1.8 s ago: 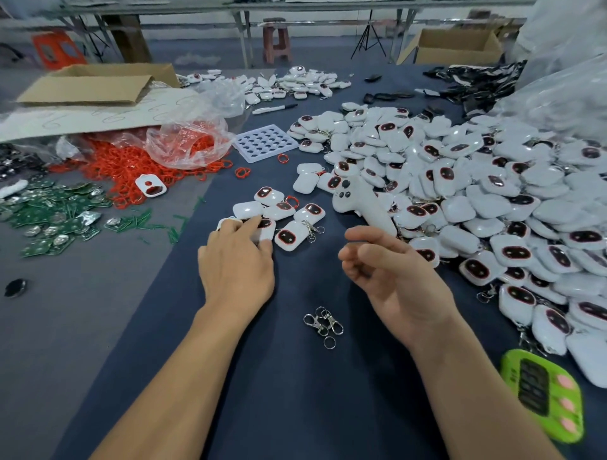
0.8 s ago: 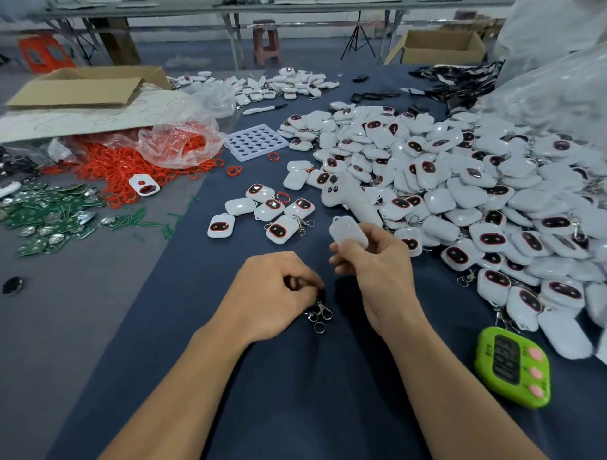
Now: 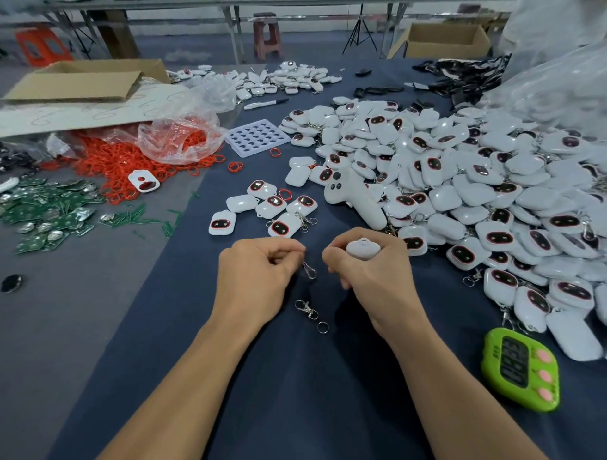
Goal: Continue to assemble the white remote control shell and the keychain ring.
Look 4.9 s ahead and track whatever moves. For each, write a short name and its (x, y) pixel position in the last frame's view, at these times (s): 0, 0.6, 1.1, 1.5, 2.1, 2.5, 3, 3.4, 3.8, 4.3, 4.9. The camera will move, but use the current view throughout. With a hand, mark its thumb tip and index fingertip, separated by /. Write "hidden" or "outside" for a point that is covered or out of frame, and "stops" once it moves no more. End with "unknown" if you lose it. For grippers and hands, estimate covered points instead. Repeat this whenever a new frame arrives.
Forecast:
white remote control shell: (363, 249) (356, 254) (355, 254) (358, 251) (355, 251) (356, 251) (353, 252) (356, 251) (356, 242) (343, 240) (334, 253)
metal keychain clasp with ring: (308, 269) (317, 259) (320, 255) (322, 263) (322, 265) (322, 267) (320, 262) (324, 260) (305, 247) (317, 262) (312, 251)
left hand: (298, 253)/(310, 254) (313, 253)/(316, 227) (310, 254)/(323, 251) (316, 261)/(325, 255) (315, 268)/(326, 264) (314, 268)/(329, 265) (308, 267)/(321, 265) (312, 267)/(327, 264) (288, 244)/(300, 234) (312, 269)/(307, 272) (311, 266)/(317, 269)
right hand: (326, 255)/(327, 257) (325, 257)/(320, 256) (323, 256)/(319, 254) (327, 257)/(322, 255) (325, 261)/(320, 263) (324, 263)/(323, 266) (321, 263)/(318, 265) (326, 264)/(323, 267) (338, 257)/(326, 244) (335, 248)/(332, 239) (329, 249)/(326, 248)

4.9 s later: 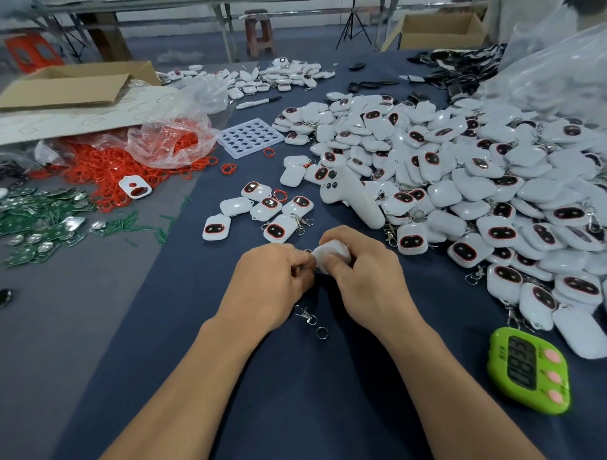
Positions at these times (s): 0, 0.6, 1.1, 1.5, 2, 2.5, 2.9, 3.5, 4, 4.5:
white remote control shell: (331, 255) (331, 258) (338, 254) (337, 260) (336, 252) (330, 256) (320, 264) (334, 249) (339, 253) (331, 259)
metal keychain clasp with ring: (308, 254) (308, 254) (318, 258) (314, 268) (315, 256) (307, 262) (309, 256) (312, 248) (315, 259) hidden
left hand: (309, 269)/(314, 272) (311, 265)/(311, 271) (315, 265)/(324, 250) (320, 278)/(318, 272) (329, 266)/(333, 273) (306, 263)/(299, 284) (290, 280)/(286, 296) (312, 249)/(315, 274) (315, 262)/(314, 277) (306, 274)/(301, 292)
right hand: (326, 252)/(323, 251) (328, 257)/(321, 254) (339, 256)/(328, 251) (336, 260)/(324, 255) (334, 252)/(323, 247) (326, 256)/(320, 250) (315, 270)/(314, 263) (329, 249)/(322, 243) (335, 254)/(326, 247) (327, 259)/(322, 256)

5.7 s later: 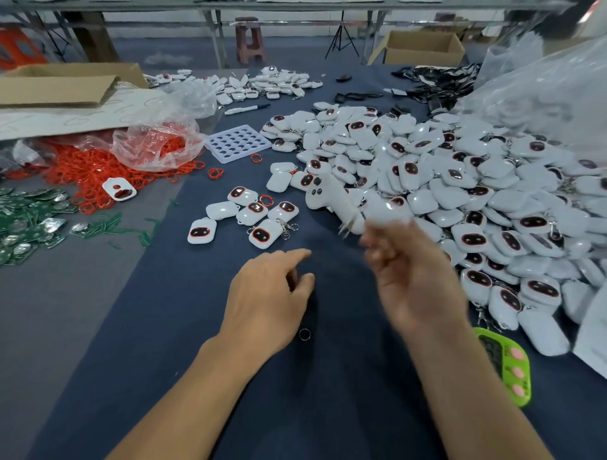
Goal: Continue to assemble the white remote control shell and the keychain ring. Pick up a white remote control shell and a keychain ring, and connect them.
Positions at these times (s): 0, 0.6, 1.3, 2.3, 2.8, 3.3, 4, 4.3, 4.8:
metal keychain clasp with ring: hidden hidden (337, 294) (293, 272) (285, 258) (291, 261) (279, 259) (273, 263) hidden
left hand: (309, 269)/(313, 246) (330, 287)/(329, 270) (279, 278)/(312, 259) (291, 270)/(301, 269) (278, 254)/(283, 249) (281, 260)/(288, 248) (273, 259)/(287, 246) (269, 255)/(278, 237) (206, 257)/(211, 267)
right hand: (376, 226)/(373, 217) (441, 299)/(449, 294) (325, 337)/(288, 316) (302, 271)/(294, 266) (291, 261)/(286, 261) (296, 264)/(281, 251) (284, 259)/(281, 262) (282, 263)/(275, 260) (228, 231)/(206, 210)

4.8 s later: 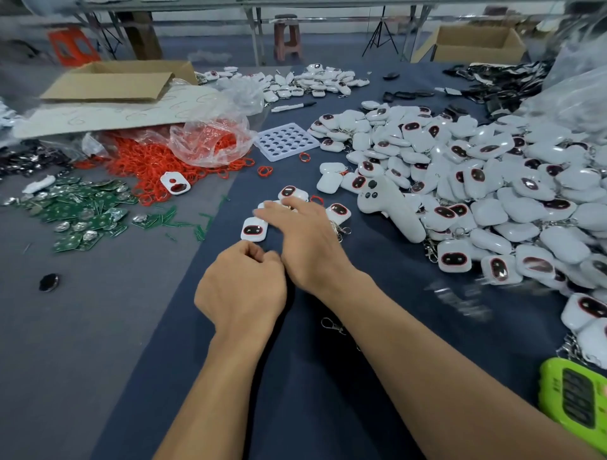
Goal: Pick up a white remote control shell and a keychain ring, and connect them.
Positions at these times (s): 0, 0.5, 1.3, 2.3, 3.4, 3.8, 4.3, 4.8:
white remote control shell: (254, 229) (288, 232) hidden hidden (339, 319) (355, 258) (360, 264) (358, 273)
metal keychain clasp with ring: hidden hidden (345, 265) (350, 272) (313, 255) (337, 274) stops
left hand: (260, 256)/(264, 266) (276, 253)/(276, 267) (343, 261)/(347, 251) (344, 274)/(351, 265) (308, 262)/(314, 252) (329, 283)/(322, 279) (306, 264)/(299, 271) (334, 290)/(333, 286)
right hand: (282, 231)/(260, 208) (301, 244)/(280, 238) (346, 260)/(345, 257) (352, 265)/(349, 261) (351, 321)/(321, 321) (357, 263)/(353, 244) (364, 261)/(357, 247) (360, 270)/(352, 261)

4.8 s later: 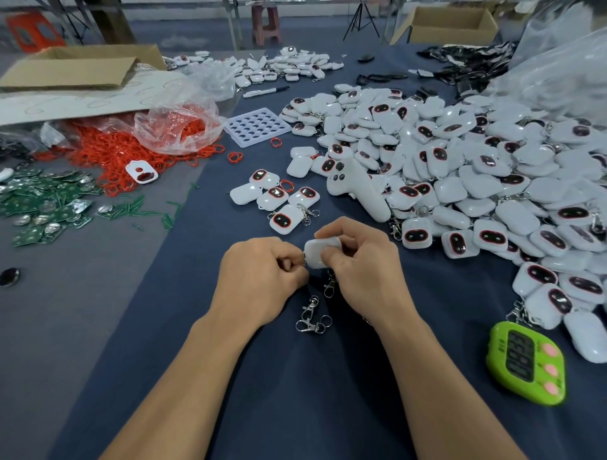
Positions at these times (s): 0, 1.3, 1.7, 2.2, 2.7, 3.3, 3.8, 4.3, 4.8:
white remote control shell: (322, 252) (327, 244) (327, 251) (329, 243) (331, 241) (319, 249) (326, 244) (321, 250) hidden
metal keychain clasp with ring: (303, 259) (296, 261) (306, 255) (308, 243) (308, 243) (298, 249) (290, 254) (283, 241) hidden
left hand: (301, 270)/(300, 266) (312, 240)/(312, 252) (307, 259)/(309, 258) (305, 246)/(304, 262) (309, 245)/(313, 259) (292, 259)/(288, 282) (296, 252)/(292, 264) (284, 242)/(293, 233) (273, 234)/(279, 214)
right hand: (326, 250)/(317, 242) (328, 245)/(322, 231) (330, 246)/(321, 236) (329, 241)/(322, 230) (333, 238)/(324, 226) (323, 242)/(310, 235) (333, 237)/(320, 231) (320, 251)/(313, 239) (396, 195)/(377, 172)

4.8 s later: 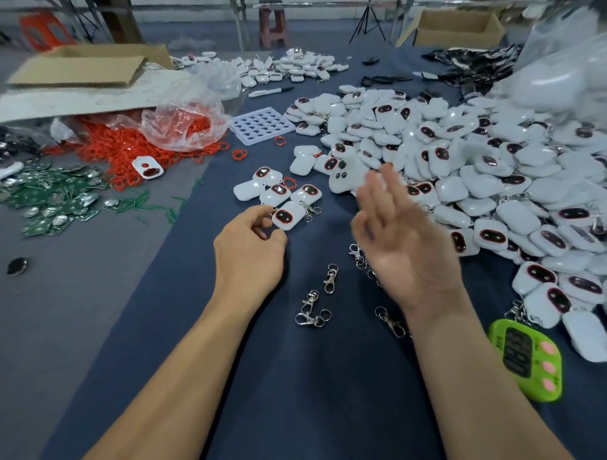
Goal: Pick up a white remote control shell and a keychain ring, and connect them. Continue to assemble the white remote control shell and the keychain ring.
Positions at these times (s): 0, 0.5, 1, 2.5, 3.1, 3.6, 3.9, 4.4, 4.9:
white remote control shell: (275, 194) (275, 194) (277, 199) (366, 228) (357, 235) (362, 236) (365, 237) (367, 232) (370, 231)
metal keychain clasp with ring: (330, 279) (330, 279) (330, 279) (330, 268) (323, 226) (328, 229) (326, 229) (331, 233) (332, 240)
left hand: (275, 230)/(281, 210) (270, 198)/(285, 181) (272, 213)/(281, 191) (335, 248)/(347, 237) (318, 232)/(322, 215) (320, 230)/(333, 220) (318, 230)/(326, 225) (326, 233)/(333, 232) (327, 247)/(331, 243)
right hand: (396, 192)/(379, 170) (340, 228)/(330, 211) (337, 234)/(326, 215) (349, 221)/(352, 206) (322, 232)/(324, 225) (329, 234)/(329, 232) (328, 235)/(328, 235) (333, 235)/(331, 235) (336, 238)/(330, 231)

